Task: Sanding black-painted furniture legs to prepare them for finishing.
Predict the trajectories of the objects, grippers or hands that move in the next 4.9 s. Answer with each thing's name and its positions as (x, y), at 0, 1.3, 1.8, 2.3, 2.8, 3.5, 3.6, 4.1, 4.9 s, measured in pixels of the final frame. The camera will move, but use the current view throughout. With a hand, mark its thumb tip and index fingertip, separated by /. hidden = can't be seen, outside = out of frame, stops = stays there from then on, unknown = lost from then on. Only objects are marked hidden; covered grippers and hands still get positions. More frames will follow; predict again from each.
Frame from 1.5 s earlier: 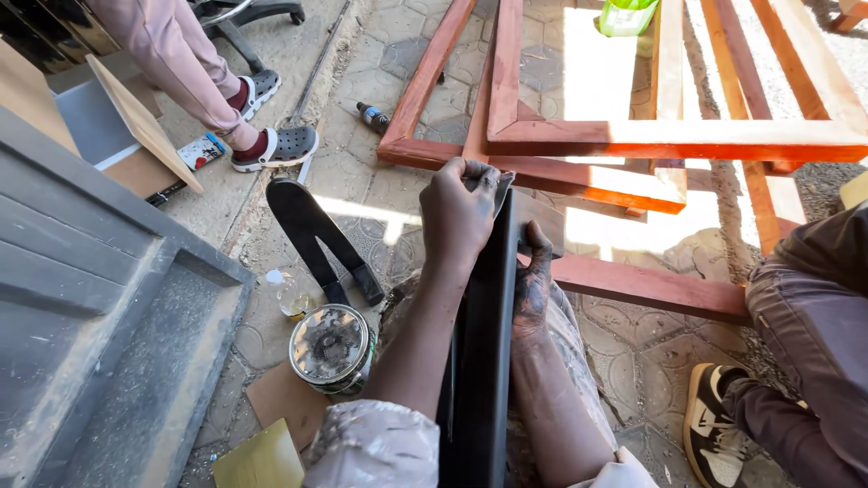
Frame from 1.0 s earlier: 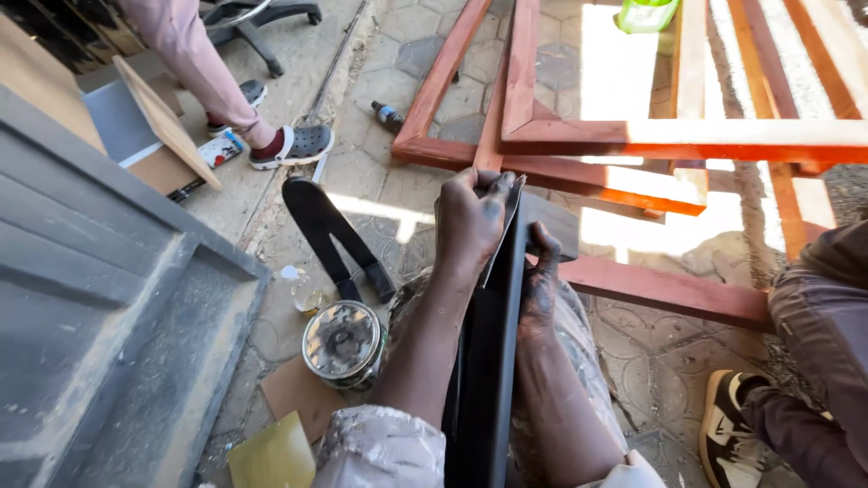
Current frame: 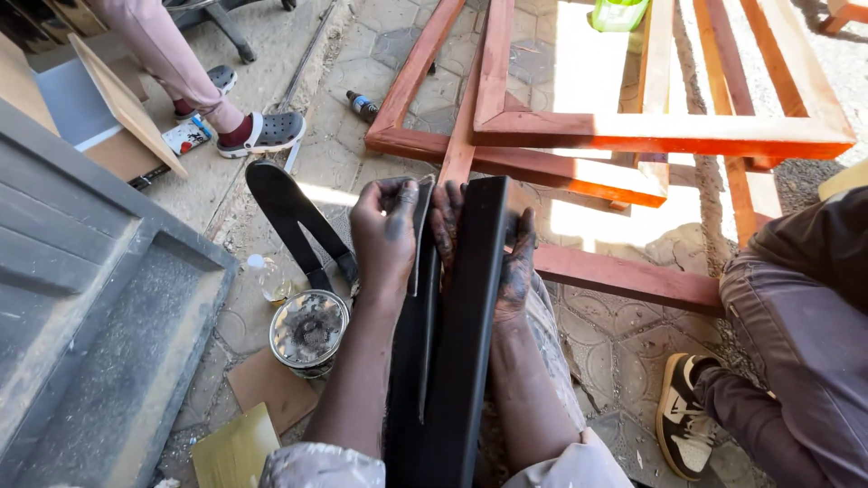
black forked furniture leg: (450, 346) (384, 319) (392, 339) (387, 336) (386, 339) (396, 352) (398, 352) (391, 352) (377, 350)
folded gray sandpaper: (422, 217) (426, 345) (506, 337) (591, 321) (586, 317) (600, 363) (591, 344) (581, 352) (574, 339)
left hand: (410, 184)/(411, 186) (422, 329)/(428, 309) (509, 362)/(518, 321) (601, 309)/(586, 314) (597, 311)/(574, 294) (611, 351)/(593, 338) (598, 305)/(585, 302) (594, 333)/(582, 318) (585, 330)/(568, 320)
right hand: (521, 203)/(477, 200) (550, 235)/(542, 250) (664, 311)/(583, 301) (661, 305)/(594, 297) (653, 318)/(585, 315) (677, 330)/(591, 321) (678, 336)/(580, 313) (676, 343)/(577, 324) (649, 343)/(555, 335)

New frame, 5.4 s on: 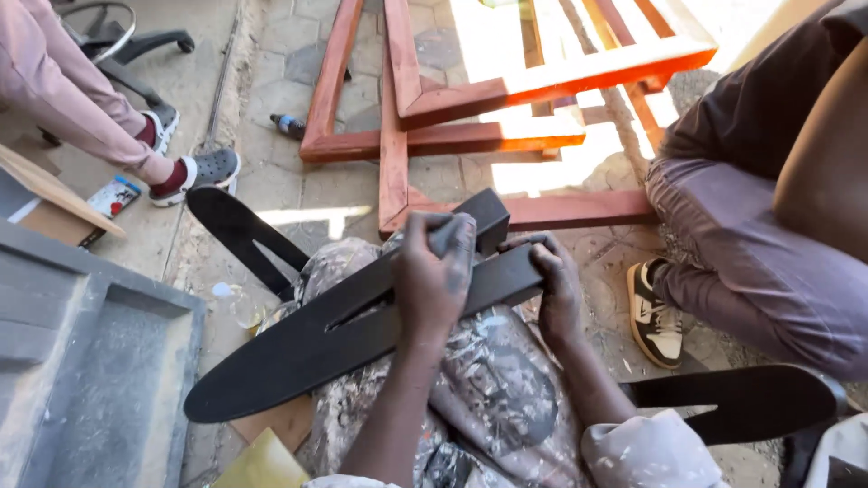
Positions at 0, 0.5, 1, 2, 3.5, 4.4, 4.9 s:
black forked furniture leg: (364, 314) (361, 317) (360, 320) (399, 291) (292, 124) (312, 216) (317, 200)
folded gray sandpaper: (449, 241) (447, 266) (486, 210) (277, 341) (265, 59) (314, 131) (321, 132)
left hand: (469, 225)/(452, 224) (447, 232)/(443, 221) (488, 184)/(478, 189) (277, 350)/(254, 321) (267, 68)/(254, 50) (314, 139)/(305, 138) (329, 152)/(323, 143)
right hand: (531, 245)/(509, 241) (532, 215)/(519, 228) (512, 157)/(460, 196) (298, 354)/(292, 303) (270, 160)/(307, 91) (315, 198)/(317, 170) (332, 225)/(364, 193)

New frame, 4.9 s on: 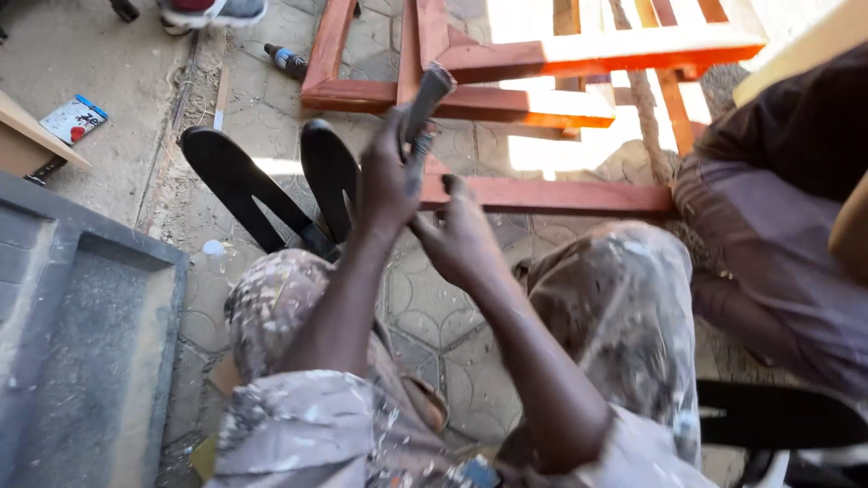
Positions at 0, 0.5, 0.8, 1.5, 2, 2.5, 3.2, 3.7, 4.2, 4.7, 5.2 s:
black forked furniture leg: (773, 415) (803, 469) (749, 411) (733, 251) (688, 372) (667, 401) (639, 390) (629, 389) (606, 385) (603, 379) (601, 376)
folded gray sandpaper: (427, 102) (532, 184) (534, 202) (443, 193) (483, 207) (510, 234) (507, 225) (501, 223) (518, 208) (528, 275) (540, 271)
left hand: (432, 129)/(425, 114) (527, 206)/(523, 214) (533, 219)/(526, 213) (450, 201)/(466, 216) (485, 218)/(487, 234) (517, 253)/(482, 238) (525, 242)/(498, 204) (482, 261)/(501, 205) (589, 265)/(518, 197) (580, 312)/(543, 237) (529, 324)/(573, 265)
right hand: (413, 215)/(450, 179) (855, 435)/outside (740, 380)/(770, 389) (866, 324)/outside outside (648, 335)/(673, 279) (554, 304)/(583, 246) (611, 377)/(662, 390) (581, 364)/(630, 366) (589, 346)/(631, 352) (652, 424)/(676, 387)

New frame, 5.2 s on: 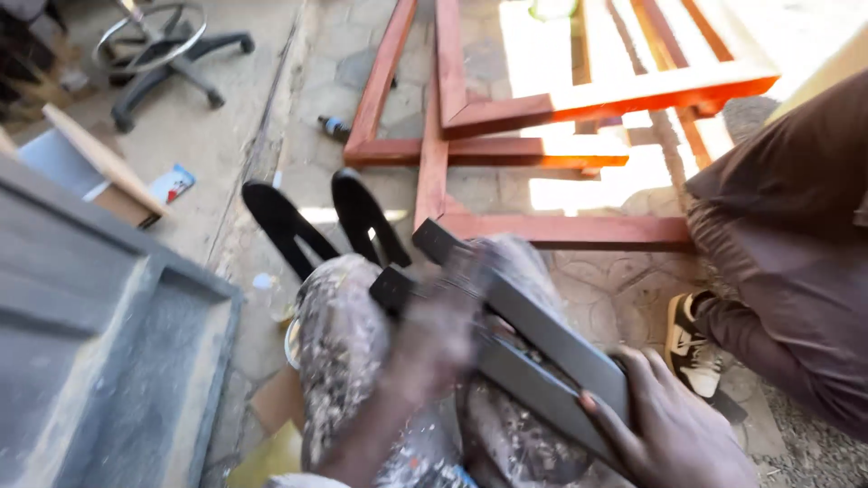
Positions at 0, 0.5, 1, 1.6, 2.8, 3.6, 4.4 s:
black forked furniture leg: (549, 363) (561, 341) (553, 340) (551, 331) (553, 353) (456, 360) (431, 329)
folded gray sandpaper: (465, 268) (451, 283) (431, 304) hidden (471, 310) (410, 407) (417, 388)
left hand: (466, 317)/(487, 259) (470, 353)/(465, 285) (418, 355)/(437, 312) (537, 408)/(555, 383) (435, 356)/(480, 309) (413, 397)/(408, 383) (421, 344)/(401, 355)
right hand: (582, 393)/(610, 362) (673, 366)/(677, 382) (566, 342)/(590, 322) (564, 331)/(581, 318) (627, 361)/(637, 390) (466, 428)/(512, 376) (425, 458)/(437, 348)

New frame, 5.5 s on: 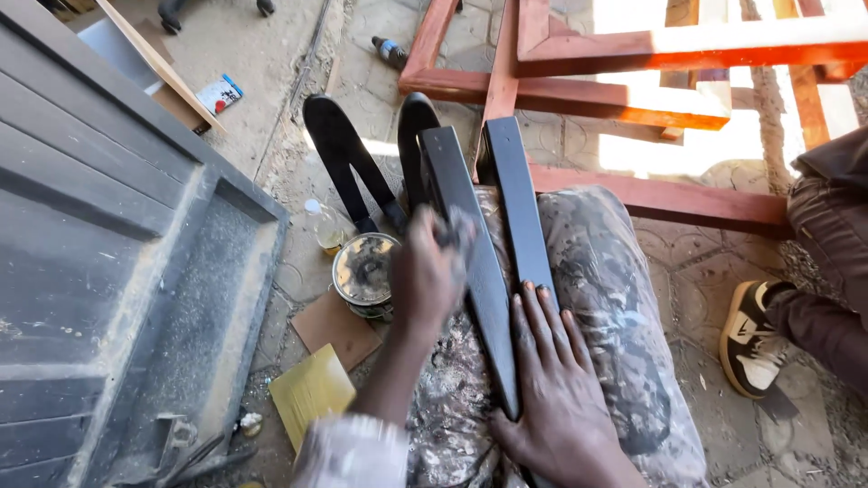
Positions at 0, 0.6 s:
folded gray sandpaper: (458, 241) (433, 164)
left hand: (455, 244)/(449, 247) (445, 144)/(421, 159)

